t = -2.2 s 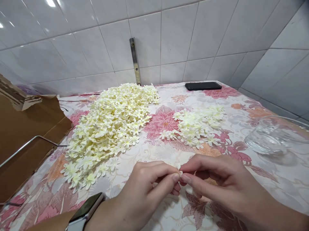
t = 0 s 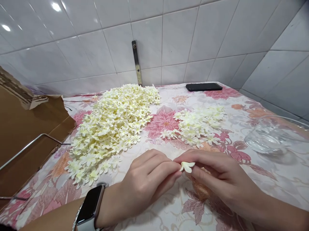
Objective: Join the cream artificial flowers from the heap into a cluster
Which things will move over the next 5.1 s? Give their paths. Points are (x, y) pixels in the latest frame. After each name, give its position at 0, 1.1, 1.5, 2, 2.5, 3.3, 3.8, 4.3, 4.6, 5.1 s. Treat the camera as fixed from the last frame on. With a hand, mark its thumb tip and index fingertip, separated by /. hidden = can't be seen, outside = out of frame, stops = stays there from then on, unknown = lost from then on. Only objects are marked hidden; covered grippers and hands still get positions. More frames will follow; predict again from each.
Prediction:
cream artificial flower: (187, 167) (194, 183) (190, 181) (176, 164) (178, 161) (180, 161) (180, 159) (184, 176) (182, 164) (181, 165)
left hand: (177, 173)/(182, 174) (186, 188)/(199, 190) (180, 183)/(186, 186) (173, 171)/(179, 177) (159, 143)/(159, 151) (166, 142)/(171, 133) (174, 158)/(174, 164) (183, 165)/(177, 184) (185, 172)/(181, 178) (176, 169)/(178, 174)
right hand: (185, 166)/(172, 169) (179, 181)/(199, 200) (176, 180)/(194, 194) (173, 179)/(179, 185) (176, 167)/(184, 176) (177, 165)/(188, 178) (176, 164)/(185, 181) unknown

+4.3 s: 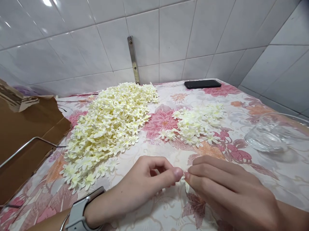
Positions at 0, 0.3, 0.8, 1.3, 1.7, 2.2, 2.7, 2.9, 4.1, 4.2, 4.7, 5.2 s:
cream artificial flower: (184, 180) (182, 167) (181, 167) (180, 174) (179, 156) (184, 165) (185, 171) (181, 167) (179, 165) (180, 167) (179, 167) (181, 170)
left hand: (183, 169)/(177, 189) (185, 176)/(181, 182) (176, 172)/(177, 177) (179, 170)/(180, 178) (174, 158)/(175, 168) (181, 168)/(181, 175) (190, 180)/(180, 182) (186, 177)/(176, 182) (176, 164)/(172, 172) (176, 166)/(171, 173) (176, 166)/(175, 175) (173, 169)/(177, 168)

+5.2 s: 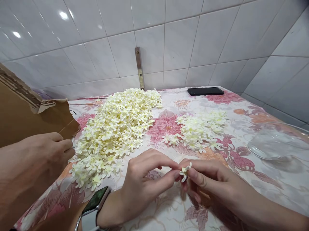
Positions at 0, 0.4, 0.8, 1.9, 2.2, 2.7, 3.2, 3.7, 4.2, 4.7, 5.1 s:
cream artificial flower: (185, 172) (187, 170) (181, 172) (192, 174) (187, 173) (181, 170) (176, 168) (179, 170) (180, 167) (184, 170) (185, 170)
left hand: (177, 171)/(181, 170) (176, 174)/(183, 174) (166, 169)/(175, 171) (182, 183)/(191, 179) (182, 174)/(188, 171) unknown
right hand: (183, 170)/(188, 194) (182, 174)/(179, 189) (189, 181)/(177, 166) (183, 177)/(177, 178) (181, 175)/(177, 178) (176, 172)/(179, 176) (180, 166)/(180, 171) (178, 170)/(181, 181) (181, 168)/(183, 176) (185, 173)/(184, 178) (187, 173)/(188, 177)

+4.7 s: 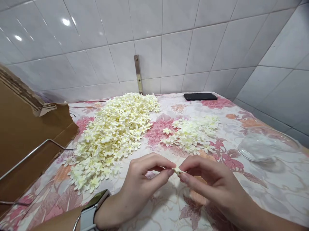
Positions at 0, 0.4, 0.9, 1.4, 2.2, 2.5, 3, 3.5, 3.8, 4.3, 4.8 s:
cream artificial flower: (178, 171) (180, 171) (178, 174) (178, 174) (176, 168) (178, 158) (179, 155) (183, 154) (179, 171) (179, 169) hidden
left hand: (173, 172)/(180, 173) (170, 172)/(178, 174) (171, 178)/(177, 176) (173, 179)/(178, 178) (170, 167)/(171, 173) (165, 159)/(165, 166) (163, 157)/(163, 165) (169, 157)/(172, 165) (178, 175)/(177, 181) (165, 161)/(165, 168) (168, 174)/(170, 182)
right hand: (179, 173)/(179, 178) (181, 173)/(182, 177) (177, 180)/(180, 181) (175, 176)/(177, 181) (182, 166)/(185, 176) (185, 157)/(188, 166) (186, 154)/(189, 161) (187, 150)/(189, 156) (176, 173)/(171, 173) (187, 145)/(188, 142) (179, 126)/(179, 124)

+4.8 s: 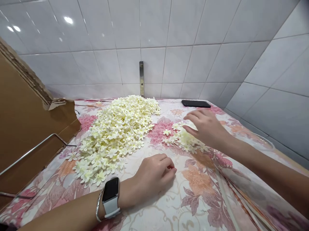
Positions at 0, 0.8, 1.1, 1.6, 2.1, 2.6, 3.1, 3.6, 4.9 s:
cream artificial flower: hidden hidden (166, 153) (167, 156) (167, 155) (166, 161) (174, 150) (174, 164) (175, 158)
left hand: (172, 168)/(173, 176) (168, 147)/(171, 147) (175, 155)/(169, 150) (168, 152)/(168, 156) (165, 152)/(168, 150) (168, 155)/(170, 148) (176, 154)/(174, 150) (175, 155)/(168, 170) (170, 148)/(170, 161)
right hand: (181, 127)/(181, 126) (165, 154)/(161, 149) (236, 124)/(241, 128) (239, 145)/(239, 142) (243, 117)/(244, 116) (171, 163)/(162, 162) (175, 147)/(180, 160) (172, 156)/(177, 168) (175, 159)/(164, 156)

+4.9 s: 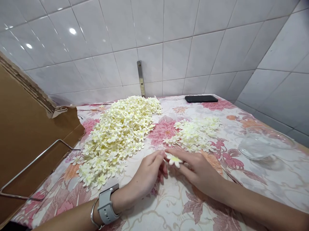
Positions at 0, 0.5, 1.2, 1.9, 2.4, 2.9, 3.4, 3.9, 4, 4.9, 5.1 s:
cream artificial flower: (174, 160) (161, 157) (167, 149) (177, 144) (171, 158) (174, 154) (182, 152) (183, 153) (183, 154) (172, 154) (171, 154)
left hand: (167, 150)/(169, 164) (160, 139)/(173, 143) (169, 148)/(177, 146) (165, 139)/(168, 137) (179, 154)/(180, 161) (176, 157)/(178, 160) (173, 152)/(171, 160) (175, 154)/(181, 154) (178, 156)/(186, 161) (174, 154)/(175, 156) (174, 154)/(175, 155)
right hand: (174, 161)/(163, 158) (156, 180)/(155, 146) (166, 154)/(161, 143) (175, 145)/(178, 145) (177, 162)/(173, 162) (172, 155)/(173, 161) (173, 151)/(184, 160) (179, 152)/(173, 139) (179, 152)/(173, 145) (175, 153)/(173, 157) (173, 154)/(172, 156)

